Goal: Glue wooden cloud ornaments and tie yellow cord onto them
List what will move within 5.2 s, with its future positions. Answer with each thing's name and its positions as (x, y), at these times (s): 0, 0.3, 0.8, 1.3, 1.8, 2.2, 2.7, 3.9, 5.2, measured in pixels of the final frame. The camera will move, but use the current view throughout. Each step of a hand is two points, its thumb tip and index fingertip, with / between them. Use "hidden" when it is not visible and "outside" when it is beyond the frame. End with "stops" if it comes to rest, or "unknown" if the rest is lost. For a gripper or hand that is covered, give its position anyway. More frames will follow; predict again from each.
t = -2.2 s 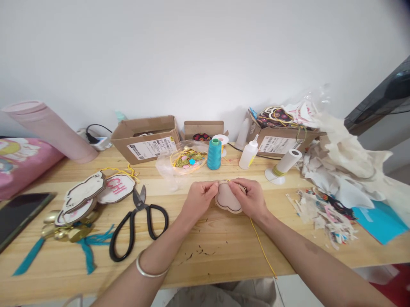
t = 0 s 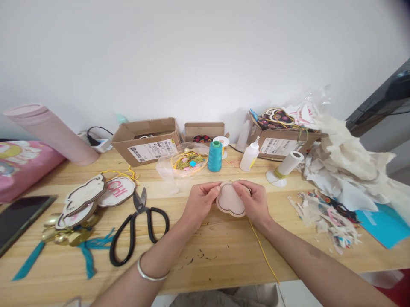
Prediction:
left hand: (223, 186)/(226, 182) (225, 186)/(229, 181) (225, 187)/(230, 181) (223, 188)/(230, 180) (218, 179)/(219, 176) (223, 185)/(226, 181) (223, 186)/(226, 181) (224, 185)/(225, 184) (223, 186)/(226, 187)

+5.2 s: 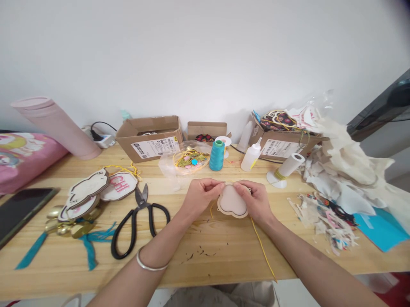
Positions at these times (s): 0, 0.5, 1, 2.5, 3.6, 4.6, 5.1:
wooden cloud ornament: (233, 200) (232, 200) (232, 200) (235, 202) (238, 190) (228, 194) (227, 201)
left hand: (225, 185)/(227, 185) (219, 181)/(222, 182) (226, 187)/(226, 184) (209, 175)/(209, 190) (209, 170)/(214, 173) (220, 181)/(224, 173) (224, 185)/(225, 184)
right hand: (234, 184)/(229, 189) (234, 182)/(230, 187) (233, 184)/(229, 189) (232, 184)/(230, 191) (241, 176)/(236, 180) (236, 182)/(235, 187) (233, 188)/(235, 196)

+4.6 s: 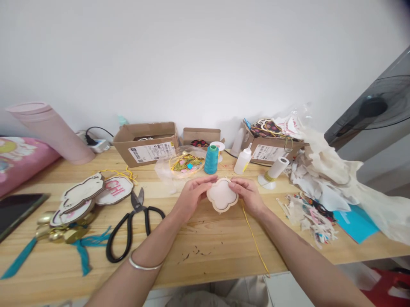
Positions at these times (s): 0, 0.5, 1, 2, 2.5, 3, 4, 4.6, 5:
wooden cloud ornament: (222, 195) (221, 202) (221, 204) (221, 207) (220, 207) (221, 206) (222, 206) (222, 205) (225, 203)
left hand: (214, 183)/(218, 175) (218, 187)/(219, 186) (219, 187)/(217, 190) (215, 192)/(220, 196) (214, 189)/(214, 200) (215, 191)/(221, 193) (218, 190)/(221, 189) (217, 190)/(221, 188) (208, 182)/(210, 179)
right hand: (229, 183)/(228, 189) (226, 189)/(228, 197) (225, 190)/(229, 199) (222, 192)/(225, 199) (222, 192)/(224, 198) (222, 192)/(224, 199) (223, 192)/(226, 199) (224, 191)/(225, 197) (226, 187)/(227, 193)

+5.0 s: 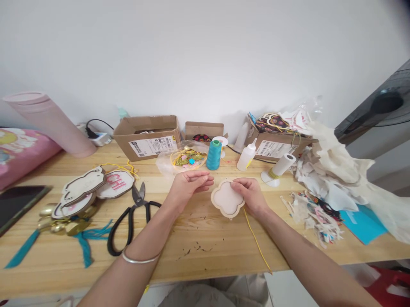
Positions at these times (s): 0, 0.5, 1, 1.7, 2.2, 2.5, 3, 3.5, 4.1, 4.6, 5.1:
wooden cloud ornament: (227, 200) (226, 200) (221, 191) (224, 201) (231, 203) (231, 203) (235, 194) (232, 195) (230, 194) (229, 193) (229, 185)
left hand: (211, 178)/(212, 175) (203, 168)/(202, 185) (218, 179)/(219, 177) (222, 186)/(218, 187) (221, 189)/(227, 187) (223, 190)/(227, 188) (221, 191)/(229, 178) (219, 184)/(225, 179) (216, 182)/(220, 181) (218, 184)/(220, 187) (220, 180)/(224, 176)
right hand: (229, 183)/(229, 189) (228, 184)/(229, 190) (228, 184)/(226, 184) (226, 190)/(226, 192) (231, 189)/(233, 195) (232, 190)/(235, 197) (237, 182)/(239, 188) (235, 182)/(238, 189) (234, 182)/(236, 189) (233, 181)/(234, 188) (238, 174)/(234, 179)

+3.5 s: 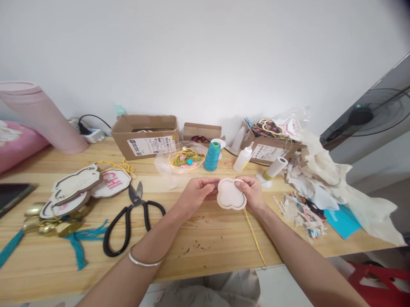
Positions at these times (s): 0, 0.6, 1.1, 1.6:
wooden cloud ornament: (231, 194) (229, 193) (228, 193) (228, 185)
left hand: (219, 183)/(224, 179) (216, 182)/(219, 181) (217, 183)/(219, 187) (220, 179)/(223, 177)
right hand: (233, 182)/(236, 189) (232, 182)/(234, 189) (231, 182)/(232, 188) (237, 175)/(233, 180)

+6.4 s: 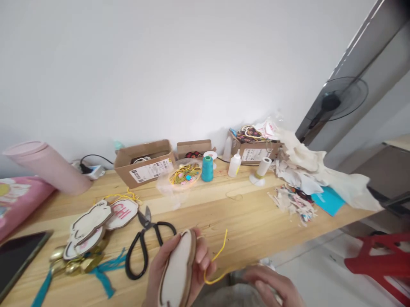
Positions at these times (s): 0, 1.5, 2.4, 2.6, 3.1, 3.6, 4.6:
wooden cloud ornament: (177, 271) (206, 195) (208, 191) (208, 192) (207, 192) (208, 192) (210, 215)
long yellow cord: (215, 278) (258, 236) (254, 233) stops
left hand: (188, 238)/(197, 233) (207, 190)/(210, 184) (213, 190)/(213, 188) (215, 191)/(215, 192) (213, 191)/(214, 194) (212, 191)/(211, 184) (211, 188)/(212, 197)

